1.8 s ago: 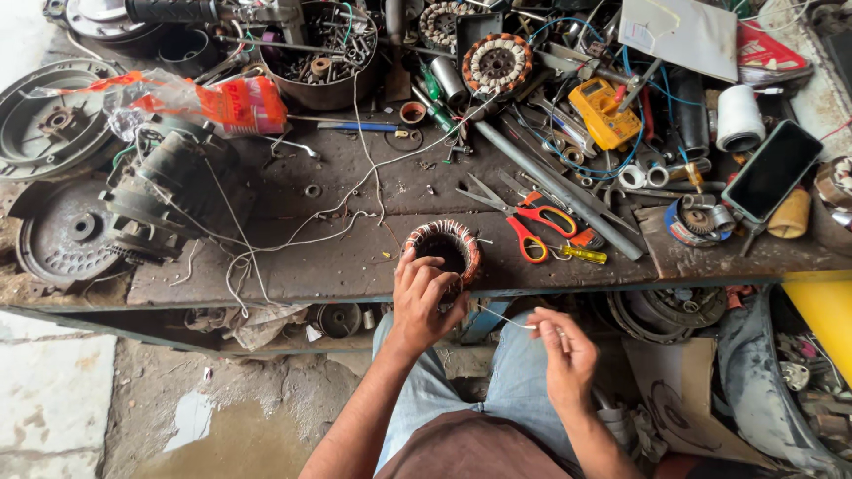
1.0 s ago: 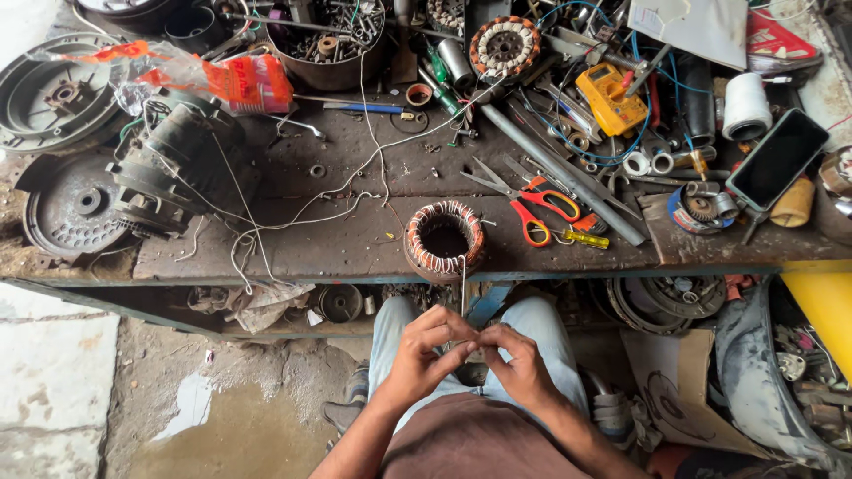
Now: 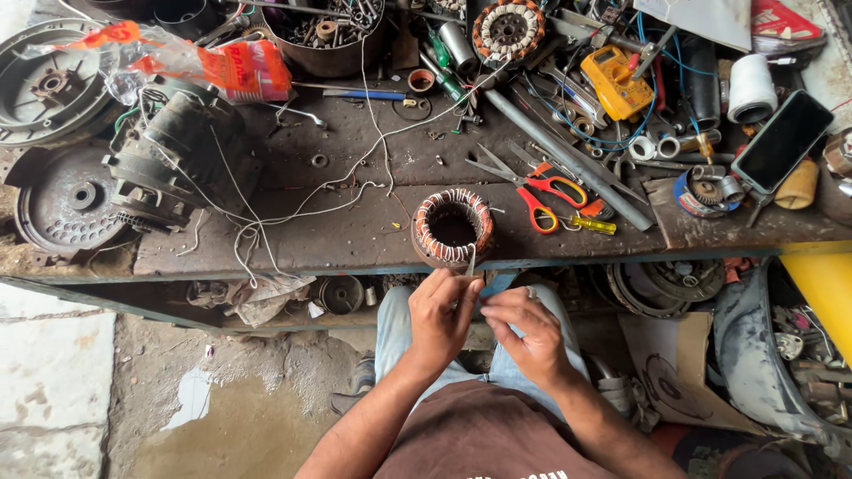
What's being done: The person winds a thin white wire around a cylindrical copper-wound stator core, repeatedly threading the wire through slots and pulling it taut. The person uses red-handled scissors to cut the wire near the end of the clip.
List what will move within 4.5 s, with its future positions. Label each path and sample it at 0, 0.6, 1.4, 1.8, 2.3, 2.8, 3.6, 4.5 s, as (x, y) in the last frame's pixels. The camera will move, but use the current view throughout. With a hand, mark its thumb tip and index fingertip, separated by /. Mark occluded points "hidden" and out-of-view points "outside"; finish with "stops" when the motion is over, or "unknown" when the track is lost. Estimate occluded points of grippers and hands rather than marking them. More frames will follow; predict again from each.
thin white binding wire: (471, 262) (466, 264) (481, 279) (468, 284) (468, 284) (468, 284) (464, 262) (472, 261)
thin copper wire needle: hidden hidden (495, 329) (488, 324) (481, 262) hidden hidden hidden
left hand: (479, 283)/(474, 285) (484, 305)/(480, 303) (462, 235)/(454, 233) (458, 249)/(466, 236) (456, 246)/(462, 237) (455, 245)/(462, 236) (463, 228)/(464, 207) (418, 167)/(421, 162)
right hand: (492, 319)/(489, 307) (485, 321)/(478, 316) (506, 291)/(509, 304) (488, 287)/(487, 297) (486, 273)/(488, 288) (482, 265)/(483, 274) (465, 275)/(472, 253) (482, 279)/(478, 271)

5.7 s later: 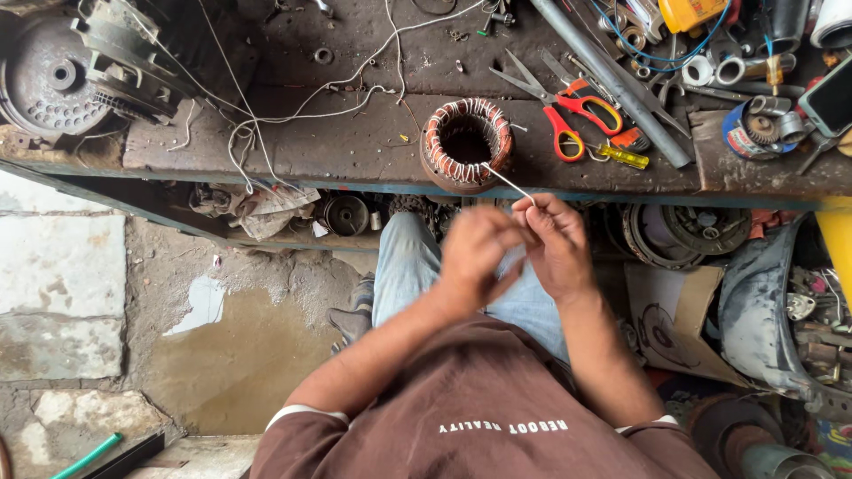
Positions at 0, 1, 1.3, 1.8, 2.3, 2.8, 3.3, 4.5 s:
thin white binding wire: (509, 184) (488, 184) (492, 176) (495, 188) (507, 180) (495, 166) (493, 166) (488, 156)
left hand: (521, 257)/(524, 241) (485, 197)/(471, 161) (510, 253)/(504, 239) (476, 230)/(461, 232) (476, 192)/(470, 181) (476, 167)/(477, 157) (474, 172)/(474, 161) (472, 177)/(473, 162)
right hand: (534, 208)/(519, 209) (515, 235)/(498, 212) (520, 221)/(507, 202) (483, 231)/(491, 214) (526, 196)/(530, 187) (522, 193)/(525, 192) (519, 188)/(520, 187) (502, 171)/(502, 174)

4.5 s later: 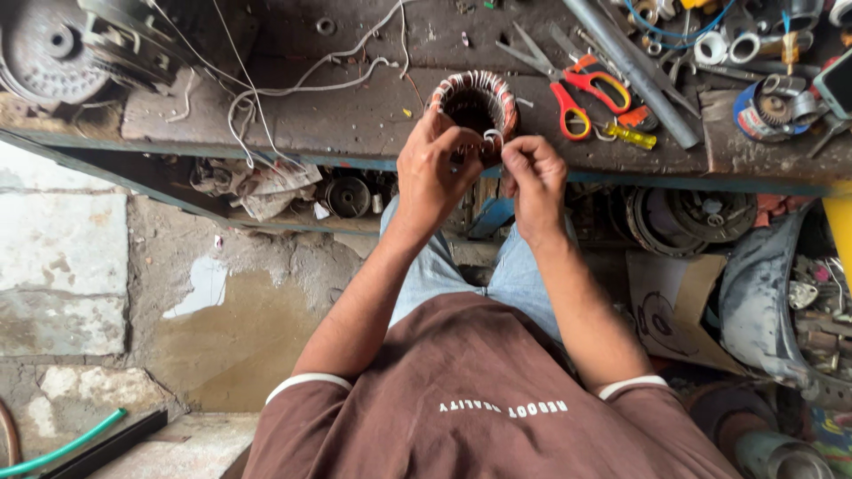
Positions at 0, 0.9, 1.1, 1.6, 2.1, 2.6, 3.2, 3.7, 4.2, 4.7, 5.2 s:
thin white binding wire: (491, 134) (497, 140) (495, 137) (488, 135) (492, 141) (495, 139) (483, 141) (505, 154) (514, 156) (490, 172) (491, 165)
left hand: (475, 157)/(476, 141) (479, 153)/(481, 138) (477, 156)/(479, 140) (472, 149)/(472, 136) (467, 151)/(470, 138) (471, 153)/(469, 142) (470, 153)/(468, 137) (480, 144)/(475, 149) (477, 153)/(469, 159) stops
right hand: (506, 152)/(505, 155) (504, 159)/(506, 163) (503, 156)/(505, 163) (496, 144)/(501, 149) (502, 155)/(507, 158) (501, 157)/(506, 158) (491, 154)/(496, 160) (518, 176)/(521, 178) (513, 202)/(520, 202) (487, 237)/(493, 227) (490, 249)/(496, 238)

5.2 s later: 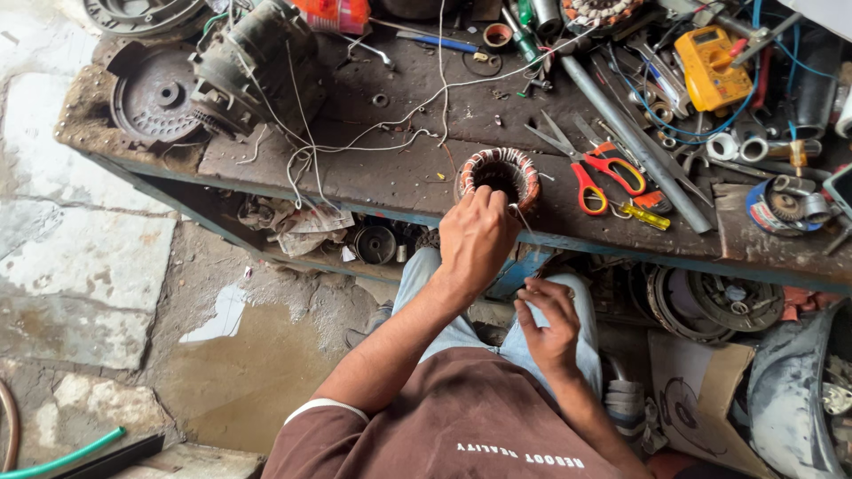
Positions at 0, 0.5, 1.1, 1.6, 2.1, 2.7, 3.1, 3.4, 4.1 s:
copper-wound stator core: (498, 184) (513, 174) (516, 182) (517, 186) (516, 188) (517, 187) (514, 187) (514, 184) (511, 192)
thin white binding wire: (523, 221) (530, 215) (518, 244) (518, 233) (526, 237) (526, 237) (526, 237) (526, 237) (517, 244)
left hand: (507, 214)/(499, 214) (515, 220)/(510, 208) (523, 218)/(523, 203) (504, 219)/(511, 203) (505, 219)/(509, 203) (507, 223)/(497, 221) (503, 222)/(496, 218) (497, 216)/(494, 212) (525, 296)/(524, 284)
right hand: (516, 299)/(522, 289) (528, 300)/(532, 288) (500, 313)/(498, 302) (526, 310)/(526, 303) (595, 296)/(586, 293) (529, 317)/(526, 312) (539, 312)/(547, 308) (520, 318)/(524, 313) (546, 306)/(541, 301)

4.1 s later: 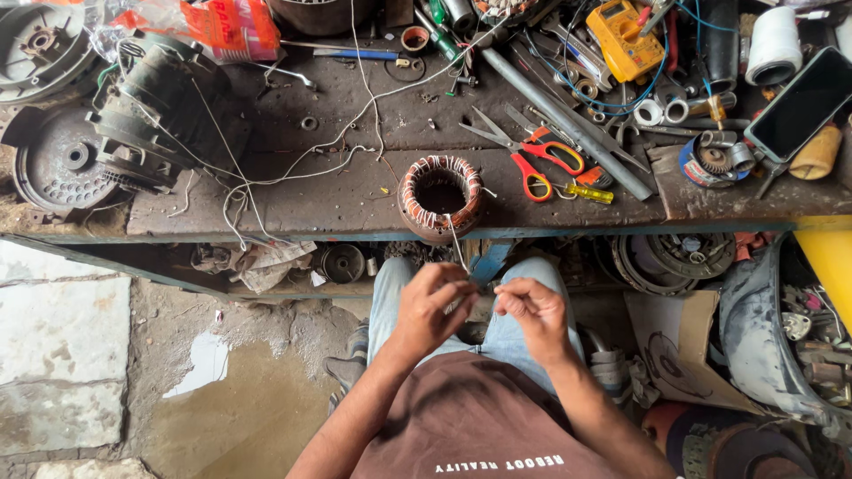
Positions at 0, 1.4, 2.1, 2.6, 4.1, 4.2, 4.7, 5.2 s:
thin white binding wire: (458, 247) (485, 218) (449, 241) (454, 251) (433, 237) (431, 238) (432, 235) (428, 230)
left hand: (476, 297)/(472, 285) (396, 478)/(400, 471) (466, 279)/(463, 280) (464, 330)/(475, 304) (451, 277)/(446, 270) (449, 276)/(445, 269) (445, 271)/(441, 264) (437, 256)/(432, 254)
right hand: (503, 299)/(498, 295) (483, 269)/(485, 261) (448, 345)/(447, 341) (472, 348)/(470, 346) (459, 245)/(467, 242) (460, 243)/(468, 240) (457, 239)/(466, 236) (461, 247)/(465, 232)

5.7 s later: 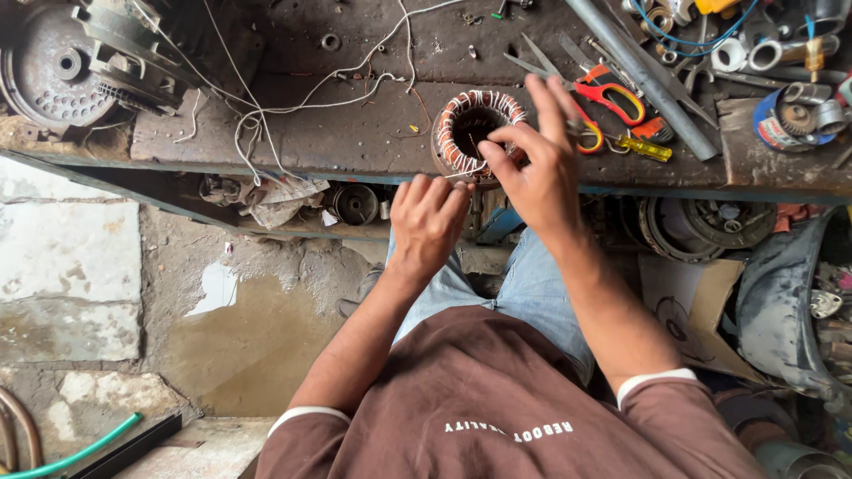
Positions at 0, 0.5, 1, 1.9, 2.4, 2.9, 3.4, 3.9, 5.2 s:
thin white binding wire: (466, 172) (476, 173) (482, 172) (493, 170) stops
thin copper wire needle: (473, 142) (499, 142) (512, 165) (540, 159) hidden hidden hidden (522, 184) (510, 179)
left hand: (472, 187)/(462, 188) (498, 214)/(499, 197) (485, 208)/(481, 180) (488, 187)/(483, 175) (494, 206)/(490, 216) (481, 208)/(473, 220) (482, 182)/(471, 183) (479, 184)/(472, 177) (494, 180)/(489, 170)
right hand: (488, 147)/(499, 140) (534, 106)/(527, 107) (615, 135)/(593, 160) (508, 188)/(515, 185) (493, 216)/(502, 221) (493, 223)/(504, 213) (505, 213)/(515, 209) (533, 197)/(537, 193) (526, 190)/(530, 185)

